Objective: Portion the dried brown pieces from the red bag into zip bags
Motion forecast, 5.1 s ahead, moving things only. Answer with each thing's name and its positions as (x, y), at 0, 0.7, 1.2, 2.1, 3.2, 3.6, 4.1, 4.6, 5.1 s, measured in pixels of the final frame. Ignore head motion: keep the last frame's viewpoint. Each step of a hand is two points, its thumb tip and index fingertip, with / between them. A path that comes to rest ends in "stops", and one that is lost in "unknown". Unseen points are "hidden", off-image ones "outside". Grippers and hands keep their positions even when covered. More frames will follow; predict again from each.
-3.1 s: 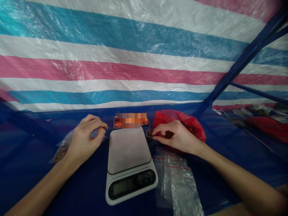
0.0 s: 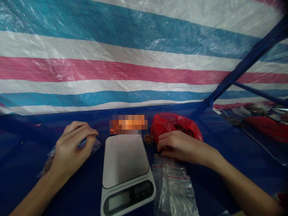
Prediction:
small clear plastic cup: (149, 139) (149, 139) (149, 139) (149, 139) (149, 139) (149, 139) (145, 134) (126, 149) (126, 149)
portion of dried brown pieces: (149, 139) (149, 139) (149, 139) (149, 139) (149, 139) (149, 139) (145, 133) (126, 148) (126, 148)
right hand: (162, 154)/(161, 155) (151, 136)/(147, 136) (152, 137)/(149, 138) (153, 135)/(147, 129) (152, 185)/(165, 192) (153, 148)/(147, 143) (146, 138)/(142, 113) (149, 158)/(141, 139) (180, 188)/(175, 182)

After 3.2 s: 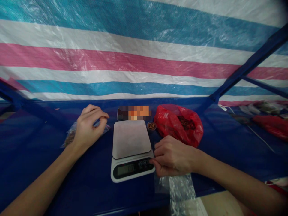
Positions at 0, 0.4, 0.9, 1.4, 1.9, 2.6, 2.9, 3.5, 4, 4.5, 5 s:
small clear plastic cup: (152, 127) (152, 127) (149, 120) (132, 132) stops
clear zip bag: hidden hidden hidden hidden hidden (169, 161) (169, 156) (130, 85) (135, 78) (131, 80) (131, 88)
portion of dried brown pieces: (152, 126) (152, 126) (149, 119) (132, 130) stops
left hand: (105, 115)/(109, 120) (104, 115)/(108, 119) (103, 114)/(108, 119) (102, 114)/(107, 119) (103, 115)/(107, 120) (102, 115)/(107, 121) (107, 111)/(112, 117) (141, 81)/(137, 88) (141, 78)/(144, 80) (132, 79)/(137, 82) (134, 82)/(134, 82)
right hand: (154, 161)/(164, 168) (156, 131)/(151, 126) (150, 124)/(147, 101) (151, 139)/(146, 122) (178, 167)/(173, 162) (169, 145)/(169, 149) (174, 134)/(176, 140) (134, 74)/(135, 63) (139, 70)/(140, 65) (137, 74)/(131, 77) (137, 74)/(132, 76)

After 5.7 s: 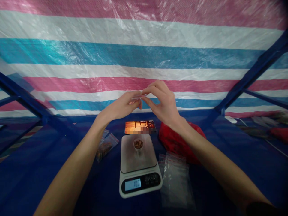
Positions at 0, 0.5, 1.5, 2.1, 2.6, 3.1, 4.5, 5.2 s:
small clear plastic cup: (139, 145) (139, 145) (139, 145) (139, 145) (139, 145) (139, 145) (128, 135) (152, 120)
clear zip bag: (141, 103) (138, 106) (139, 108) (135, 109) (135, 115) (122, 139) (122, 138) (114, 137)
portion of dried brown pieces: (139, 144) (139, 144) (139, 144) (139, 144) (139, 144) (139, 144) (126, 135) (115, 141)
left hand: (143, 103)/(147, 104) (139, 107)/(142, 106) (140, 110)/(142, 110) (133, 108)/(139, 107) (135, 113)/(138, 113) (119, 130)/(124, 128) (121, 136)/(124, 132) (123, 127)/(122, 125)
right hand: (143, 97)/(142, 98) (140, 103)/(138, 106) (145, 107)/(139, 109) (142, 114)/(127, 110) (139, 120)/(127, 120) (142, 150)/(141, 132) (126, 140)/(123, 134) (149, 121)/(143, 114)

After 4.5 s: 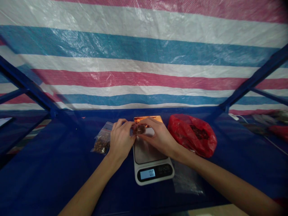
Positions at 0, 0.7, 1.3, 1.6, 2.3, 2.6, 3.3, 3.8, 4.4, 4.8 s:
small clear plastic cup: (140, 129) (166, 115) (169, 134) hidden hidden hidden hidden (167, 134) stops
clear zip bag: (133, 132) (128, 131) (137, 136) (157, 137) (158, 142) (161, 145) (161, 147) (108, 124) (112, 136) (112, 136)
portion of dried brown pieces: (140, 129) (130, 135) (138, 141) (159, 143) (159, 147) (163, 151) (162, 152) (107, 129) (111, 139) (111, 139)
left hand: (133, 130)/(135, 127) (137, 122)/(135, 120) (145, 121)/(139, 125) (159, 123)/(156, 127) (155, 128)/(154, 135) (162, 132)/(160, 138) (160, 133)/(159, 136) (113, 113)/(109, 116) (109, 120)/(112, 116) (111, 120)/(113, 117)
right hand: (140, 134)/(137, 128) (165, 116)/(159, 110) (166, 138)/(166, 134) (159, 127)/(156, 131) (164, 128)/(164, 137) (162, 130)/(159, 136) (165, 134)/(163, 140) (192, 128)/(190, 129) (189, 123)/(185, 126) (175, 127)/(171, 129)

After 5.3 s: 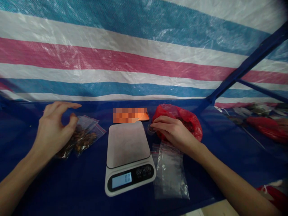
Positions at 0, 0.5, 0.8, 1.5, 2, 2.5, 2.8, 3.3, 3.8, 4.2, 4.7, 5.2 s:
left hand: (76, 114)/(82, 107) (78, 113)/(82, 108) (75, 113)/(81, 107) (75, 114)/(82, 109) (75, 113)/(83, 110) (75, 114)/(84, 113) (76, 114)/(85, 115) (77, 116)/(86, 115) stops
right hand: (156, 128)/(147, 131) (149, 126)/(145, 128) (166, 114)/(162, 116) (177, 117)/(172, 121) (153, 126)/(150, 127) (151, 125)/(149, 127) (152, 124)/(147, 124) (175, 127)/(171, 124) (178, 117)/(176, 118) (158, 122)/(155, 123) (152, 128)/(146, 129) (154, 127)/(147, 128)

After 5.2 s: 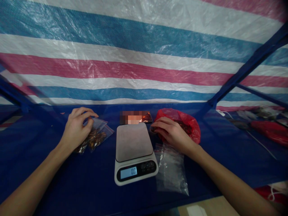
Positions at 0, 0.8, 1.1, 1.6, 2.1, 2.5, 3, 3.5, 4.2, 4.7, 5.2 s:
right hand: (156, 128)/(150, 129) (173, 126)/(168, 121) (176, 124)/(169, 123) (181, 119)/(177, 121) (160, 123)/(156, 125) (156, 128)/(150, 130) (166, 119)/(159, 121) (175, 123)/(171, 124) (176, 115)/(172, 117) (154, 126)/(150, 129) (153, 129)/(150, 132)

